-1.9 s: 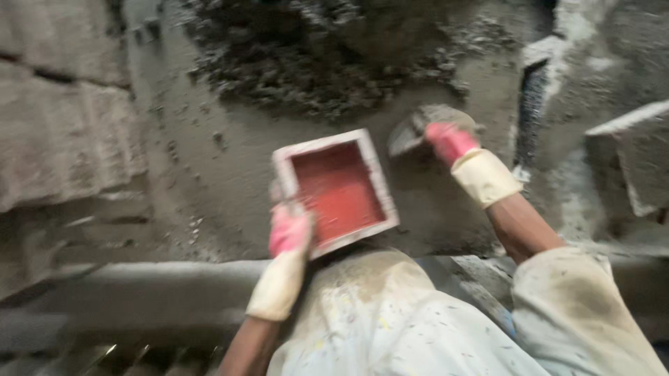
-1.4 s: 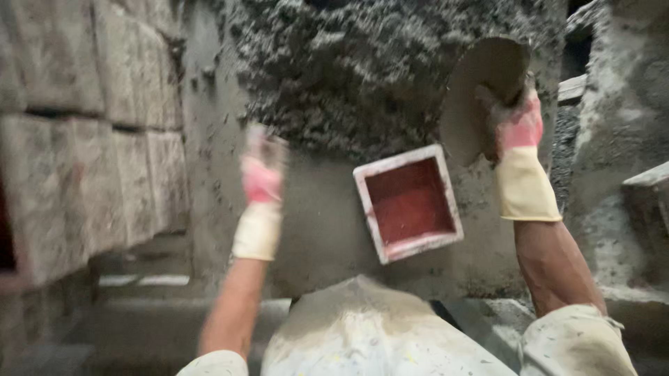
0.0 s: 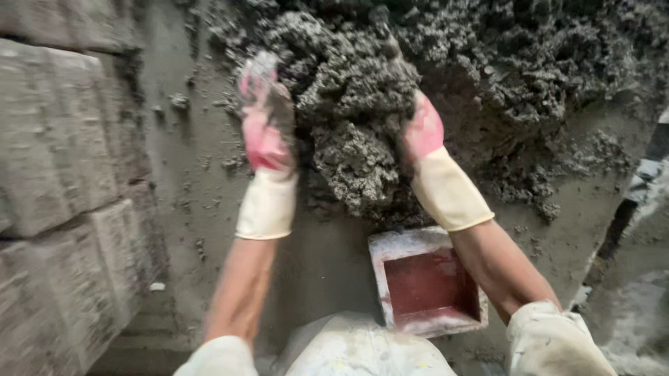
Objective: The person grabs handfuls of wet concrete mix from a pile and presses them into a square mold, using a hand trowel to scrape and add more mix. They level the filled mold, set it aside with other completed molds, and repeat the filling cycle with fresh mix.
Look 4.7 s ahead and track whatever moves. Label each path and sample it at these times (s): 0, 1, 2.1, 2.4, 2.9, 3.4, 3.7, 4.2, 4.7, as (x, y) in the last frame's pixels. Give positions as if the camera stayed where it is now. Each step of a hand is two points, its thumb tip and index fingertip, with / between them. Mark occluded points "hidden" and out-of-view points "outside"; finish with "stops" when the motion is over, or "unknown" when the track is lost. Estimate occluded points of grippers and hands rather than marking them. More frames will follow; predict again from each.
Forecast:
metal hand trowel: (397, 57) (454, 261) (393, 193) (350, 173) (462, 288) (548, 306) (530, 317) (526, 285) (538, 272)
left hand: (229, 82)/(249, 45) (391, 278)/(391, 246) (258, 189)/(240, 163) (270, 166)/(256, 141) (336, 256)/(380, 230) (466, 295)/(468, 261) (449, 255)/(460, 227) (472, 311)/(470, 275) (399, 197)/(415, 181)
right hand: (413, 83)/(390, 64) (455, 280)/(466, 263) (420, 203)/(440, 175) (340, 170)/(363, 141) (451, 295)/(456, 271) (560, 316)/(590, 313) (564, 337)/(564, 318) (586, 312)/(574, 299) (590, 292)/(572, 281)

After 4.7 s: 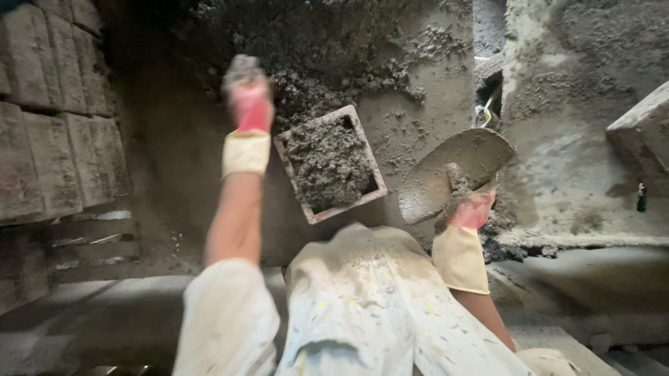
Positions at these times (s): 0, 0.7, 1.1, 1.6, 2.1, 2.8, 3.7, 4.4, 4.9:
metal hand trowel: (455, 172) (476, 164) (470, 202) (448, 252) (466, 263) (342, 215) (344, 177) (450, 191) (472, 215)
square white mold with red interior: (330, 164) (330, 164) (349, 184) (366, 198) (507, 145) hidden hidden (572, 118) (572, 118)
square white mold with red interior: hidden hidden hidden hidden hidden outside outside (326, 205) (396, 169)
left hand: (284, 90)/(286, 69) (319, 175)/(312, 163) (297, 162)/(285, 154) (331, 211)/(305, 199) (501, 180)/(470, 166) (231, 243)/(254, 232) outside (303, 231)/(293, 216) (351, 183)/(344, 166)
right hand: (500, 174)/(485, 171) (509, 176)/(501, 167) (503, 216)/(503, 203) (481, 262)/(475, 247) (488, 275)/(484, 263) (330, 212)/(326, 206) (348, 176)/(351, 158) (441, 205)/(449, 205) (462, 226)/(469, 226)

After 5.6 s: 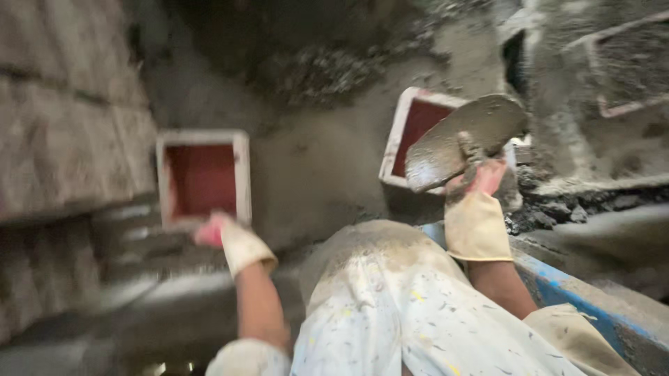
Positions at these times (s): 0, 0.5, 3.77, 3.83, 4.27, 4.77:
metal hand trowel: (465, 141) (507, 51) hidden hidden (312, 33) outside
square white mold with red interior: (204, 180) (218, 210) hidden hidden (208, 227) (208, 227)
left hand: (205, 220)/(185, 238) (242, 173)/(219, 164) (283, 40)/(282, 23) (284, 39)/(279, 24) (291, 35)/(278, 20) (285, 40)/(282, 24)
right hand: (459, 160)/(465, 154) (506, 65)/(514, 57) unknown

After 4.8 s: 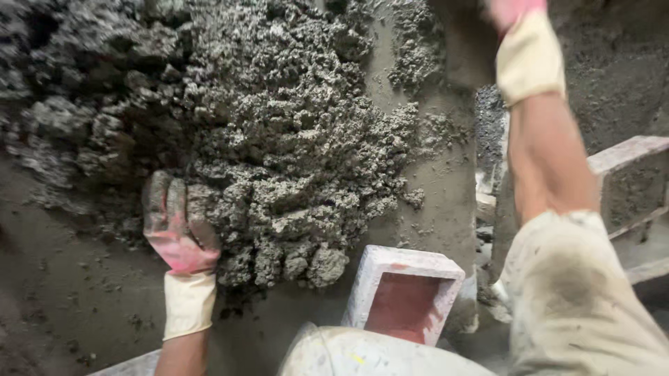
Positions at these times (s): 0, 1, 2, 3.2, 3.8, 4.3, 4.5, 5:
metal hand trowel: (465, 31) hidden (441, 88) hidden (474, 309) (512, 325) (503, 327) (342, 308)
left hand: (196, 216)/(186, 183) (198, 214)/(179, 182) (201, 214)/(181, 181) (181, 251)/(195, 205) (370, 327)/(391, 292) (435, 320)/(436, 289) (441, 304)/(450, 279) (243, 264)/(236, 246)

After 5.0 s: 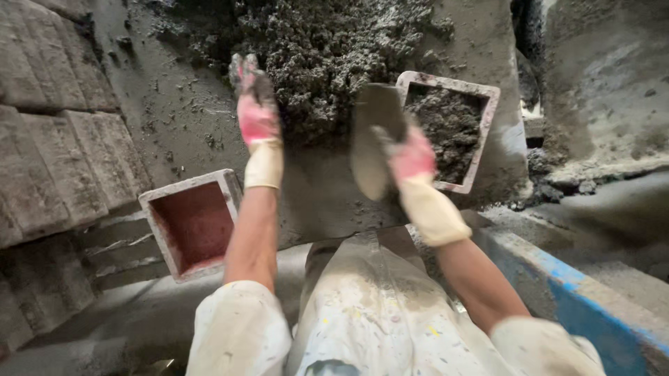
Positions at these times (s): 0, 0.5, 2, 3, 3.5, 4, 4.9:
metal hand trowel: (376, 138) (339, 147) (501, 214) (561, 229) (515, 209) (350, 167) (324, 195)
square white mold with red interior: (444, 131) (444, 131) (444, 131) (572, 73) hidden hidden outside
square white mold with red interior: (194, 225) (194, 225) (194, 225) (194, 225) (194, 225) (194, 225) (219, 224)
left hand: (289, 81)/(285, 79) (302, 134)/(315, 115) (455, 129)/(452, 93) (564, 89)/(535, 64) (329, 164)/(337, 162) (163, 258)/(142, 257) (198, 235)/(196, 241)
right hand: (381, 132)/(410, 114) (347, 146)/(361, 131) (506, 230)/(531, 229) (555, 251)/(576, 255) (521, 222)/(538, 222) (360, 170)/(375, 166) (314, 194)/(306, 182)

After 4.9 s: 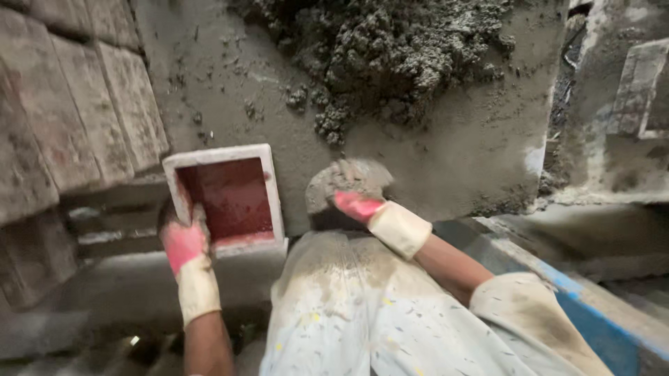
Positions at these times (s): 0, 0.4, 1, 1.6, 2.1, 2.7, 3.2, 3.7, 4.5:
metal hand trowel: (347, 186) (358, 32) (614, 153) (532, 42) (448, 62) hidden hidden (626, 200) (586, 209)
square white mold with red interior: (226, 202) (219, 198) (429, 183) (508, 162) stops
left hand: (200, 210)/(196, 217) (197, 215)/(186, 219) (404, 188)/(388, 201) (332, 109)/(311, 94) (309, 77)/(275, 55) (290, 74)/(292, 66) (322, 86)/(339, 72) (524, 143)/(537, 130) (493, 174)/(502, 169)
right hand: (337, 183)/(329, 170) (383, 48)/(377, 27) (586, 185)/(603, 182) (538, 28)/(563, 17) (457, 84)/(462, 60) (366, 66)/(349, 64) (415, 89)/(395, 78) (590, 207)/(619, 190) (594, 219)/(603, 215)

